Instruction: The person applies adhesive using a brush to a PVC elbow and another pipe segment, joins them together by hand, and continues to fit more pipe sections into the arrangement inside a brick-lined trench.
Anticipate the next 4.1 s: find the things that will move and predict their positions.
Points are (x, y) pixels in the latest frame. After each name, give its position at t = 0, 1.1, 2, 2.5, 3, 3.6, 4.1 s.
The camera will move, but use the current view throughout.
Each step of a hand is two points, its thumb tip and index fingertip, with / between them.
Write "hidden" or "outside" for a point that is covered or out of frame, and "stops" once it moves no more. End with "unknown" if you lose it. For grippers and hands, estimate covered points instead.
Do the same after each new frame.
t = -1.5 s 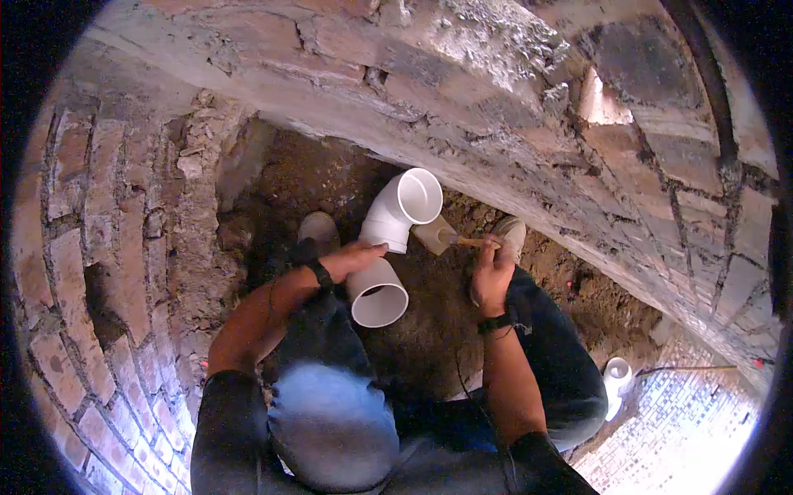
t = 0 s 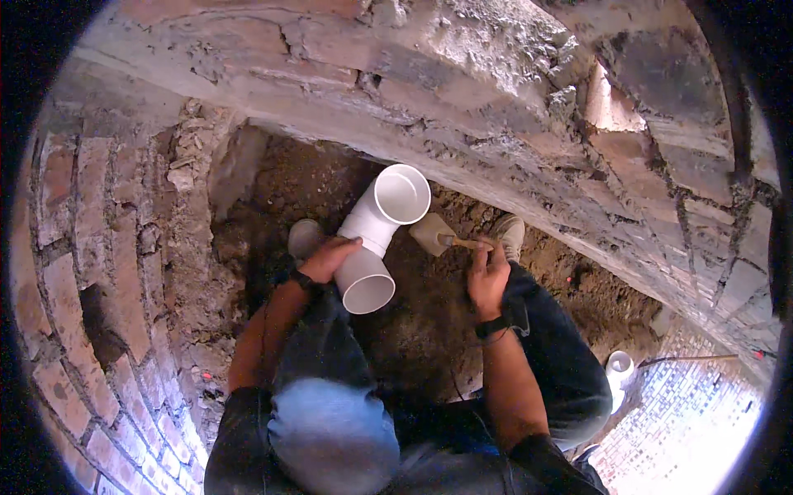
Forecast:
short white PVC pipe segment: (364, 281) (359, 278) (336, 262) (342, 272) (372, 271) (376, 269) (382, 268)
wooden-handled adhesive brush: (466, 244) (466, 243) (470, 246) (473, 242) (432, 201) (430, 193) (431, 189)
left hand: (361, 239)/(365, 252) (346, 227)/(357, 243) (313, 249)/(317, 234) (343, 223)/(337, 208) (354, 226)/(365, 238) (356, 225)/(362, 227) (364, 219)/(371, 227)
right hand: (483, 240)/(481, 235) (481, 242)/(479, 237) (497, 243)/(489, 244) (512, 243)/(504, 243) (445, 200)/(444, 193) (438, 205)/(440, 189) (433, 200)/(432, 184)

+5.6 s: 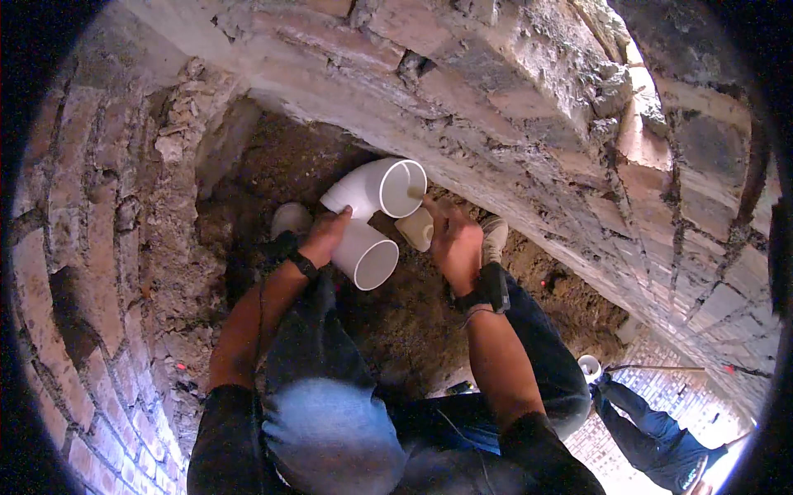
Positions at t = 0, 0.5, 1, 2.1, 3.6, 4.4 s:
short white PVC pipe segment: (365, 257) (364, 255) (364, 253) (361, 248) (344, 210) (377, 248)
white PVC elbow fitting: (373, 189) (373, 189) (372, 188) (405, 190) stops
wooden-handled adhesive brush: (430, 203) (425, 212) (420, 218) (451, 238) (418, 241) (446, 218)
left hand: (349, 206)/(353, 227) (349, 207)/(353, 218) (348, 204)/(352, 222) (337, 246)/(341, 243) (327, 217)/(330, 203) (344, 250)/(349, 247)
right hand: (439, 214)/(439, 200) (436, 211)/(430, 206) (433, 219)/(427, 207) (459, 235)/(458, 231) (467, 251)/(460, 244) (500, 219)/(488, 216)

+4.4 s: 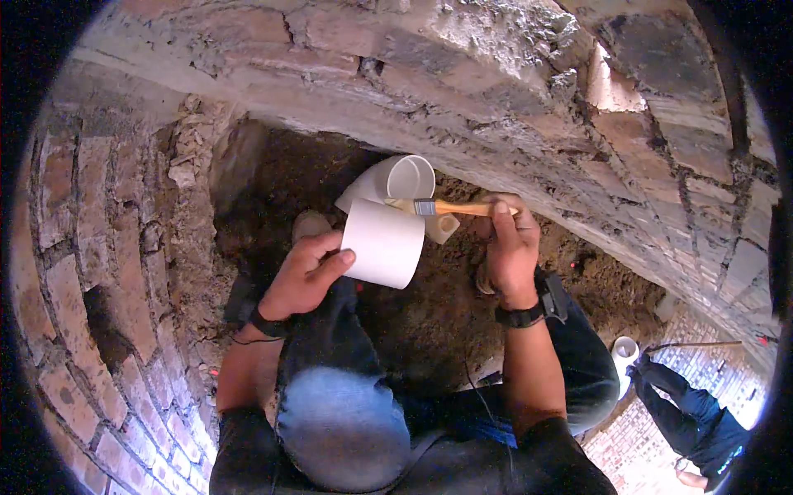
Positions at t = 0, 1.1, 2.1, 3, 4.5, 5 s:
short white PVC pipe segment: (383, 244) (354, 218) (373, 241) (436, 263) (615, 392) (590, 391)
white PVC elbow fitting: (392, 181) (392, 181) (392, 181) (392, 181) (516, 494) (470, 473)
wooden-handled adhesive brush: (449, 208) (423, 258) (466, 231) hidden hidden hidden
left hand: (351, 248)/(358, 246) (327, 225)/(336, 228) (348, 241)/(349, 242) (359, 232)/(355, 236) (453, 457)/(401, 402) (441, 429)/(411, 409)
right hand: (502, 201)/(490, 200) (464, 253)/(461, 247) (470, 226)/(471, 224) (445, 277)/(441, 262) (634, 402)/(614, 367) (612, 398)/(589, 369)

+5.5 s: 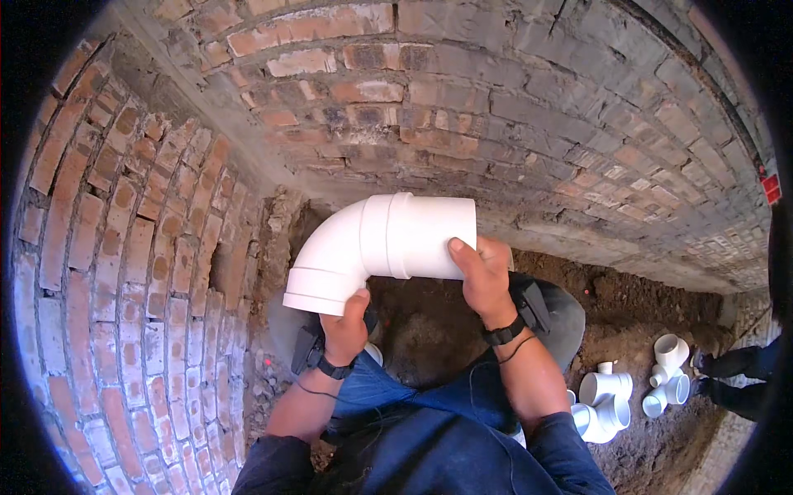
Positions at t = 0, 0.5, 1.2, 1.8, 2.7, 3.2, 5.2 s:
short white PVC pipe segment: (442, 236) (423, 184) (469, 194) (439, 160) (442, 154) (445, 154) (400, 149)
white PVC elbow fitting: (346, 249) (357, 249) (449, 266) (445, 234) (448, 223) (453, 211) (398, 249)
left hand: (359, 290)/(356, 276) (355, 264)/(346, 242) (431, 342)/(450, 328) (405, 200)/(437, 195) (409, 189)/(433, 189) (412, 182)/(440, 181) (420, 250)/(432, 220)
right hand: (453, 237)/(439, 244) (469, 236)/(495, 208) (482, 297)/(477, 269) (507, 246)/(509, 239) (436, 259)/(465, 269) (438, 250)/(469, 258) (461, 308)/(465, 253)

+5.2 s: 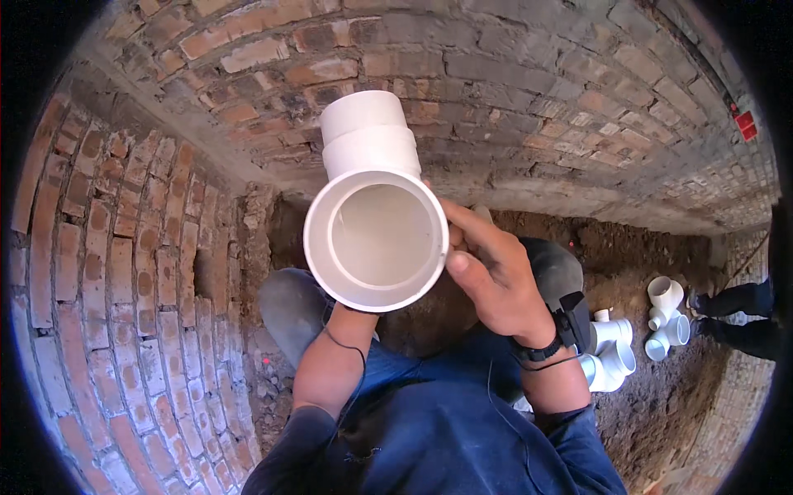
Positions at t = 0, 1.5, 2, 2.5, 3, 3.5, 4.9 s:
short white PVC pipe segment: (363, 116) (414, 160) (407, 157) (442, 162) (429, 163) (436, 164) (406, 155)
white PVC elbow fitting: (374, 217) (438, 249) (436, 250) (454, 254) (445, 254) (446, 255) (432, 255)
left hand: (397, 214)/(405, 184) (437, 240)/(404, 180) (419, 223)/(418, 196) (445, 222)/(445, 193) (442, 224)/(431, 188) (449, 238)/(418, 182) (405, 237)/(429, 199)
right hand: (446, 261)/(441, 207) (482, 277)/(484, 224) (466, 283)/(482, 227) (478, 290)/(498, 234) (468, 289)/(486, 234) (470, 291)/(487, 229) (473, 238)/(439, 207)

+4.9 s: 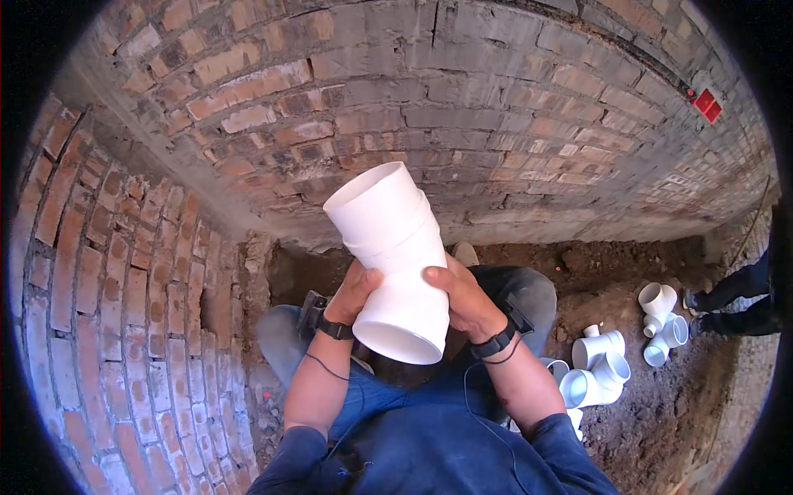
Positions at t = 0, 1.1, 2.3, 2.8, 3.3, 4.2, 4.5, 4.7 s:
short white PVC pipe segment: (373, 202) (412, 200) (389, 241) (386, 275) (389, 314) (323, 289) (346, 267) (359, 261)
white PVC elbow fitting: (401, 285) (434, 269) (448, 279) (439, 295) (440, 344) (404, 326) (432, 258) (448, 245)
white PVC elbow fitting: hidden hidden (274, 282) (295, 266) (286, 294) (251, 312) (290, 292) (298, 286)
left hand: (374, 270)/(399, 238) (344, 386)/(338, 378) (237, 295)/(244, 277) (233, 273)/(252, 243) (217, 315)/(228, 264) (230, 343)/(238, 303) (266, 302)/(290, 272) (273, 306)/(297, 272)
right hand: (430, 265)/(406, 244) (449, 255)/(440, 236) (451, 294)/(461, 231) (442, 314)/(443, 247) (449, 313)/(405, 304) (427, 287)/(401, 281) (474, 255)/(441, 253) (454, 281)/(457, 230)

